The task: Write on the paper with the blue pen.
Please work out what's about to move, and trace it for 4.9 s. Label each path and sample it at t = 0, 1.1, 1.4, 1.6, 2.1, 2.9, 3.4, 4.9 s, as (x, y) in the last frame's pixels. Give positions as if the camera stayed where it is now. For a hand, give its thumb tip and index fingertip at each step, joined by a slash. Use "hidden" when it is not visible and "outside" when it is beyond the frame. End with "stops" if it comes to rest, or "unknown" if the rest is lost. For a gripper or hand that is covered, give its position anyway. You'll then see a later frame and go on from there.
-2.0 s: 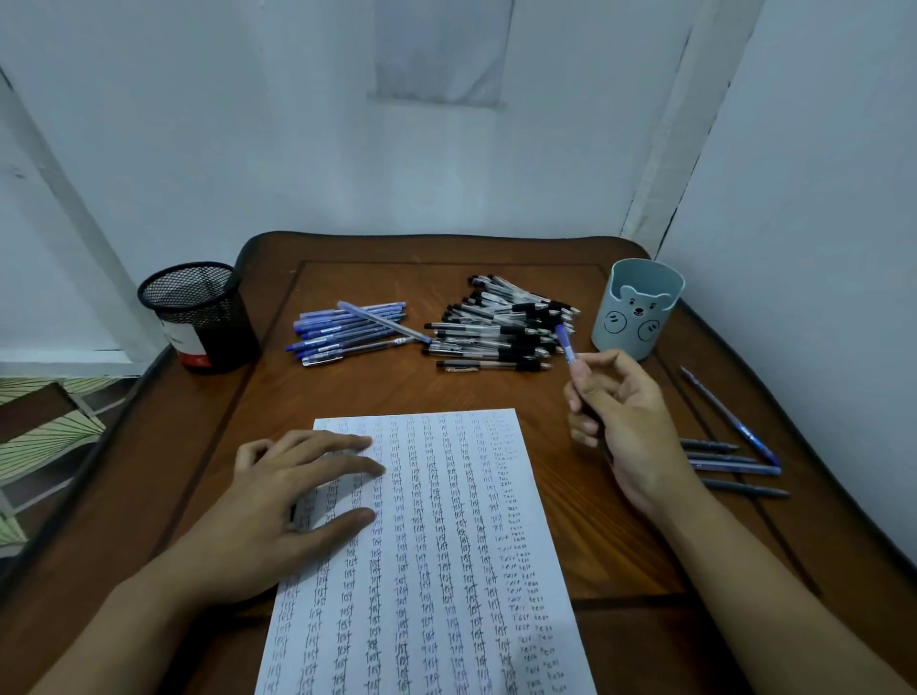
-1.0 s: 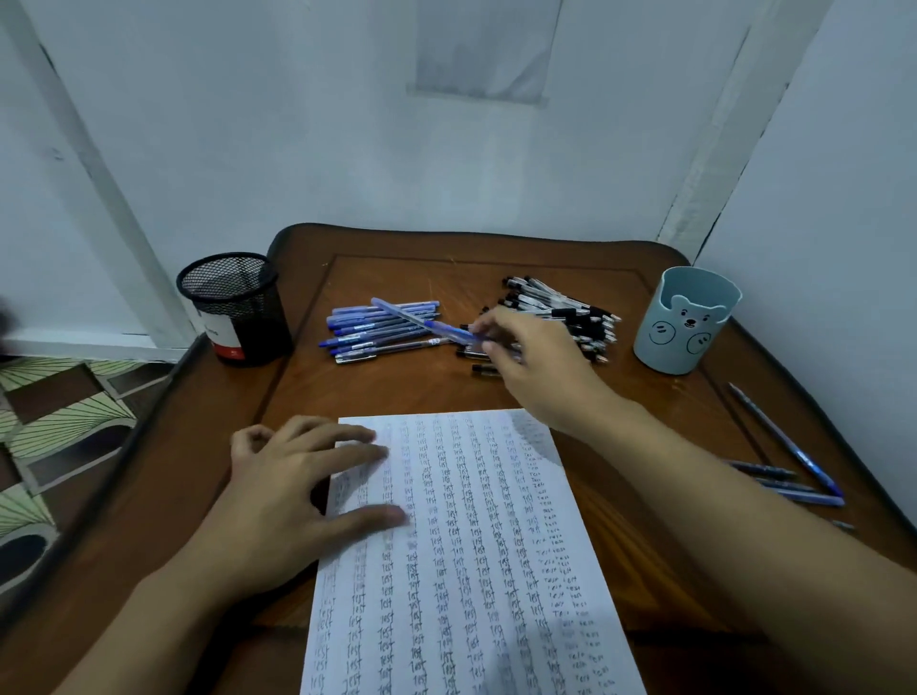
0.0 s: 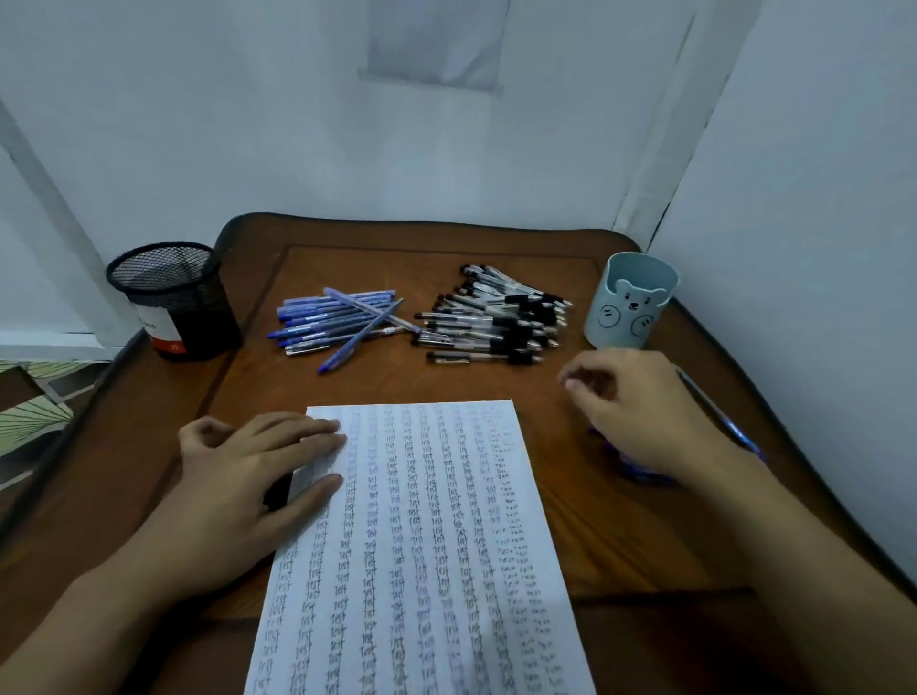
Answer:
blue retractable pen: hidden (585, 416) (578, 407) (597, 408) (604, 433) (609, 431) (607, 433) (620, 424)
left hand: (333, 481)/(349, 443) (362, 516)/(374, 456) (363, 516)/(375, 455) (363, 513)/(375, 453) (360, 510)/(386, 450) (363, 514)/(385, 452) stops
right hand: (564, 380)/(548, 375) (628, 341)/(613, 408) (652, 336)/(581, 380) (585, 353)/(561, 362) (532, 450)/(547, 447) (533, 464)/(557, 458) (532, 465)/(557, 462) (539, 435)/(570, 449)

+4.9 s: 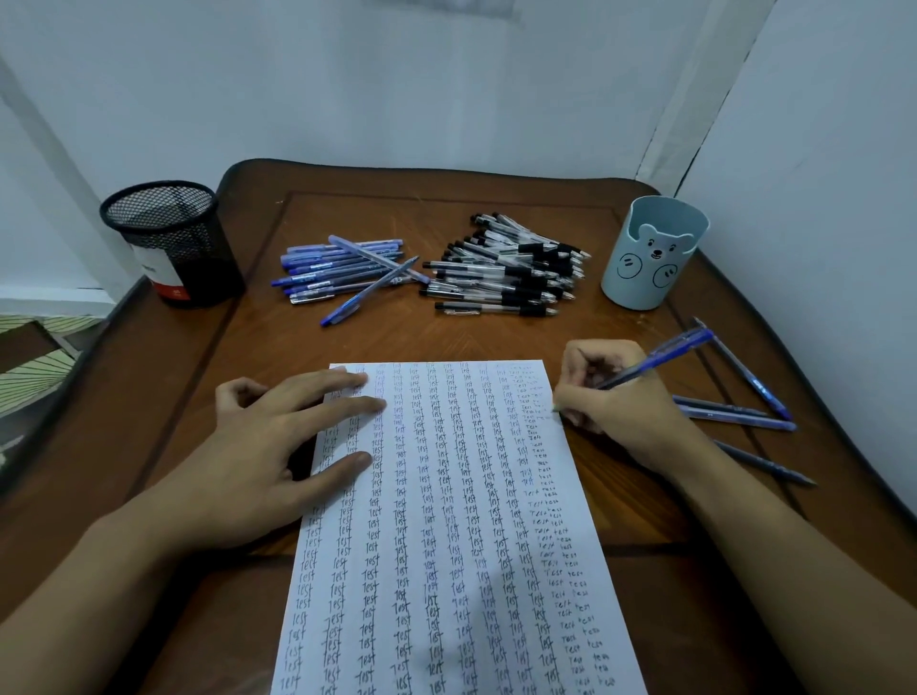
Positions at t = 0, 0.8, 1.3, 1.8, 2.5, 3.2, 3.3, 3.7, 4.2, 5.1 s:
blue retractable pen: (635, 371) (462, 290) (356, 294) stops
blue retractable pen: (708, 404) (708, 404) (708, 404) (680, 399) (641, 392) (596, 356) (598, 356) (601, 334) (594, 359) (612, 369)
left hand: (364, 459)/(386, 403) (331, 441)/(349, 391) (336, 435)/(354, 390) (338, 432)/(357, 390) (347, 447)/(366, 398) stops
right hand: (548, 385)/(580, 399) (447, 296)/(447, 293) (367, 282)/(360, 279) (506, 308)/(502, 307) (614, 387)/(609, 381) (631, 270)/(601, 303) (639, 274)/(613, 300) (626, 292)/(560, 282) (540, 364)/(560, 365) (540, 404)/(560, 400)

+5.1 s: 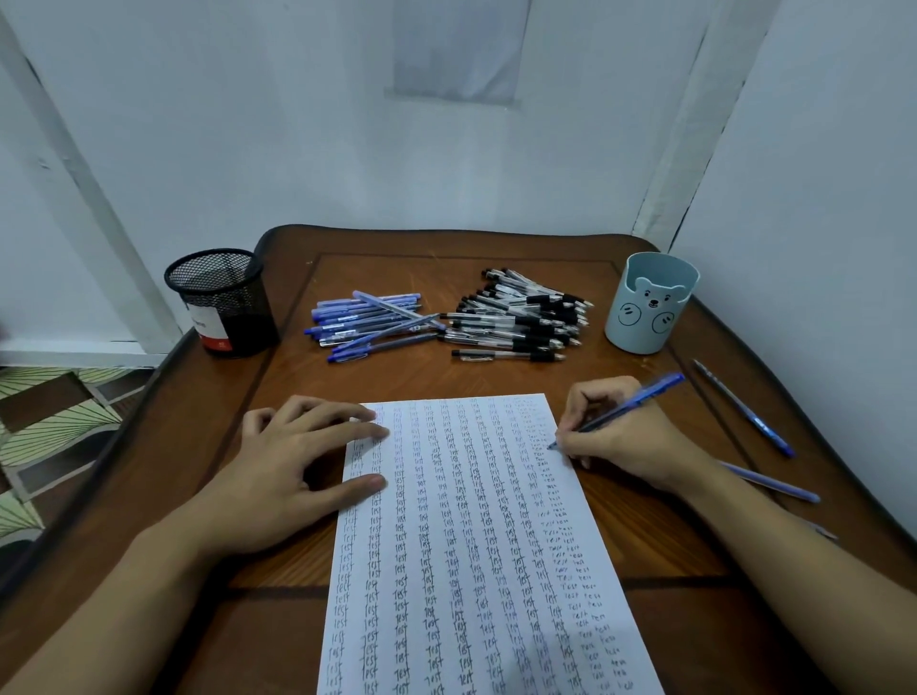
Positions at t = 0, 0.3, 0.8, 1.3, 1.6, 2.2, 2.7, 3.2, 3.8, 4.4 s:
blue retractable pen: (618, 410) (618, 411) (621, 410) (624, 408) (624, 407) (591, 391) (439, 291) (390, 295) (434, 287) (434, 287)
light blue stick pen: (764, 480) (764, 480) (764, 480) (764, 480) (764, 480) (764, 480) hidden hidden hidden (688, 408)
right hand: (552, 444)/(571, 440) (552, 447)/(569, 442) (555, 442)/(576, 440) (554, 440)/(581, 436) (555, 437)/(585, 432) (565, 338)/(559, 379) (419, 274)/(424, 303) (386, 300)/(381, 275) (645, 436)/(651, 436) (634, 387)/(622, 373)

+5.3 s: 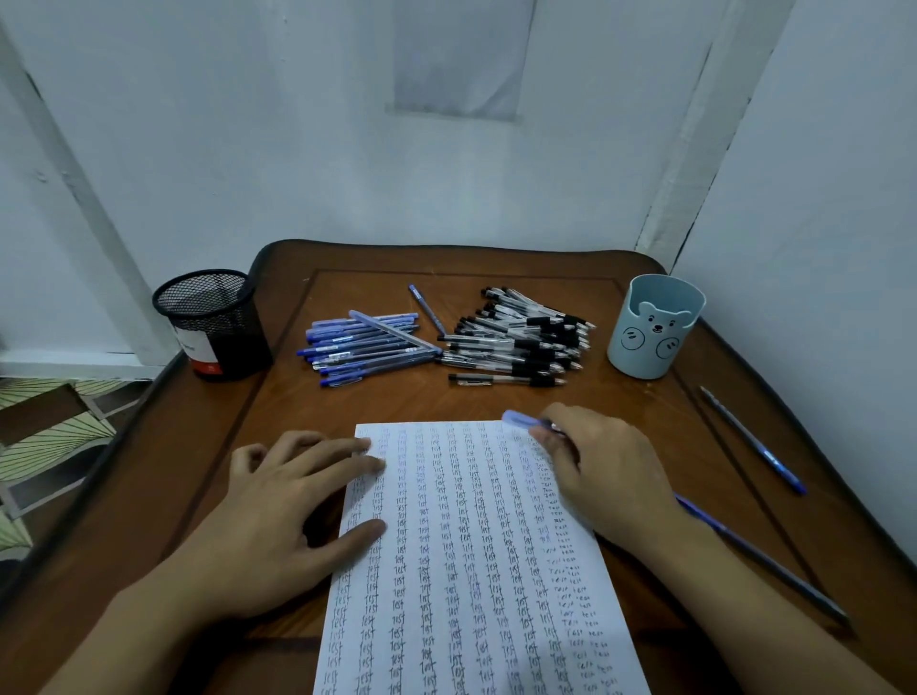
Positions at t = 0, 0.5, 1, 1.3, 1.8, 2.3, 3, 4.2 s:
light blue stick pen: (570, 437) (647, 432) (652, 384) (595, 363) (618, 448) (623, 448) stops
light blue pen cap: (519, 420) (585, 407) (577, 415) stops
right hand: (536, 425)/(541, 436) (589, 409)/(608, 412) (631, 378)/(616, 340) (594, 375)/(570, 377) (566, 423)/(559, 459) (557, 477)/(570, 473) (561, 475)/(584, 475) (560, 470)/(591, 470)

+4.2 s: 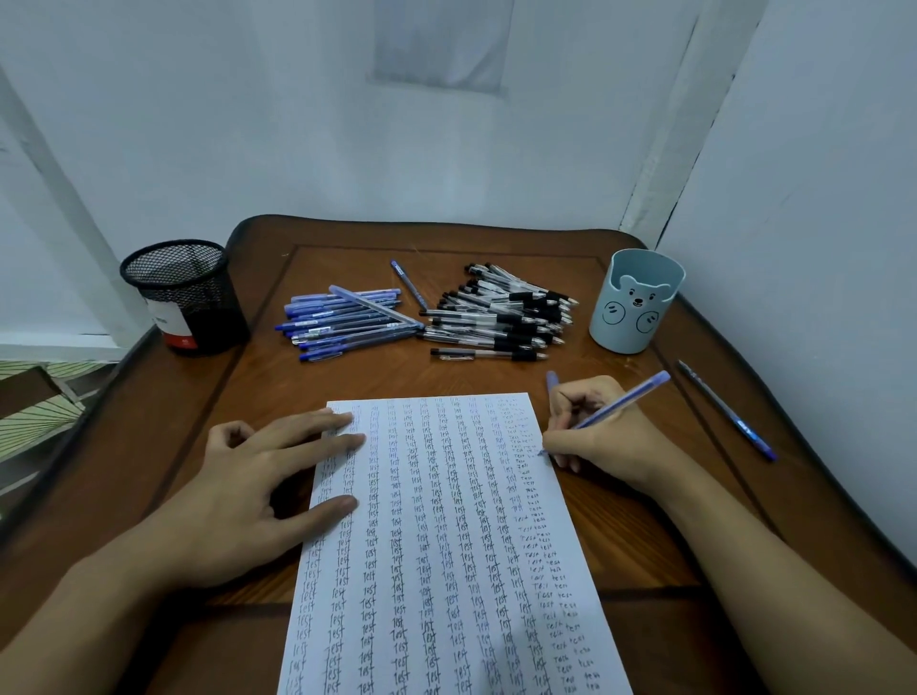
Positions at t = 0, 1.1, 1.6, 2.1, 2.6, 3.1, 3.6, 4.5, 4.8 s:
light blue stick pen: (606, 413) (680, 374) (686, 374) (655, 361) (553, 379) (516, 406) (489, 422) (397, 321) (368, 326)
light blue pen cap: (553, 383) (553, 383) (553, 383) (551, 365) (455, 394) (458, 421) (429, 419) hidden hidden
left hand: (347, 510)/(369, 444) (382, 464)/(399, 443) (536, 388)/(572, 371) (553, 371)/(550, 375) (432, 404)/(453, 389) (441, 427)/(442, 415) (414, 419)/(419, 413) (345, 473)/(362, 453) (345, 474)/(370, 452)
right hand: (540, 440)/(569, 439) (665, 328)/(637, 347) (673, 314)/(660, 341) (660, 333)/(660, 333) (561, 346)/(549, 369) (501, 395)/(503, 403) (487, 430)/(491, 421) (383, 309)/(382, 307) (483, 337)/(476, 330)

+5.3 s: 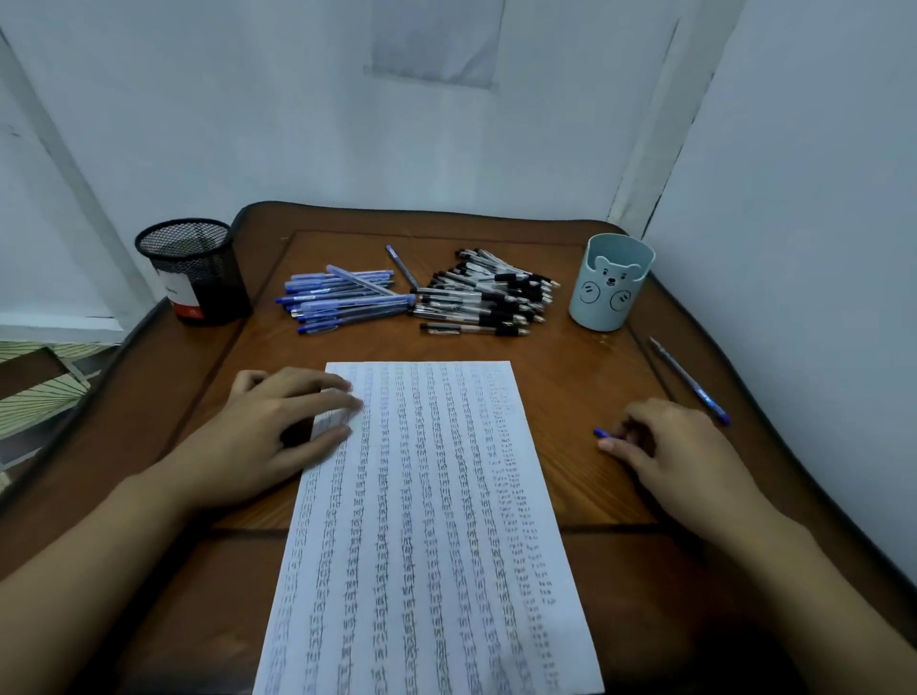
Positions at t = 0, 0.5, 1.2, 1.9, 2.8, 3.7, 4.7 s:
blue retractable pen: (638, 451) (564, 380) (542, 344) (563, 374) (566, 376) (572, 375) (559, 356)
right hand: (596, 439)/(611, 445) (588, 306)/(581, 363) (566, 312)/(522, 340) (508, 415)/(520, 408) (513, 416)/(528, 412) (514, 411)/(534, 409) (564, 317)/(542, 344)

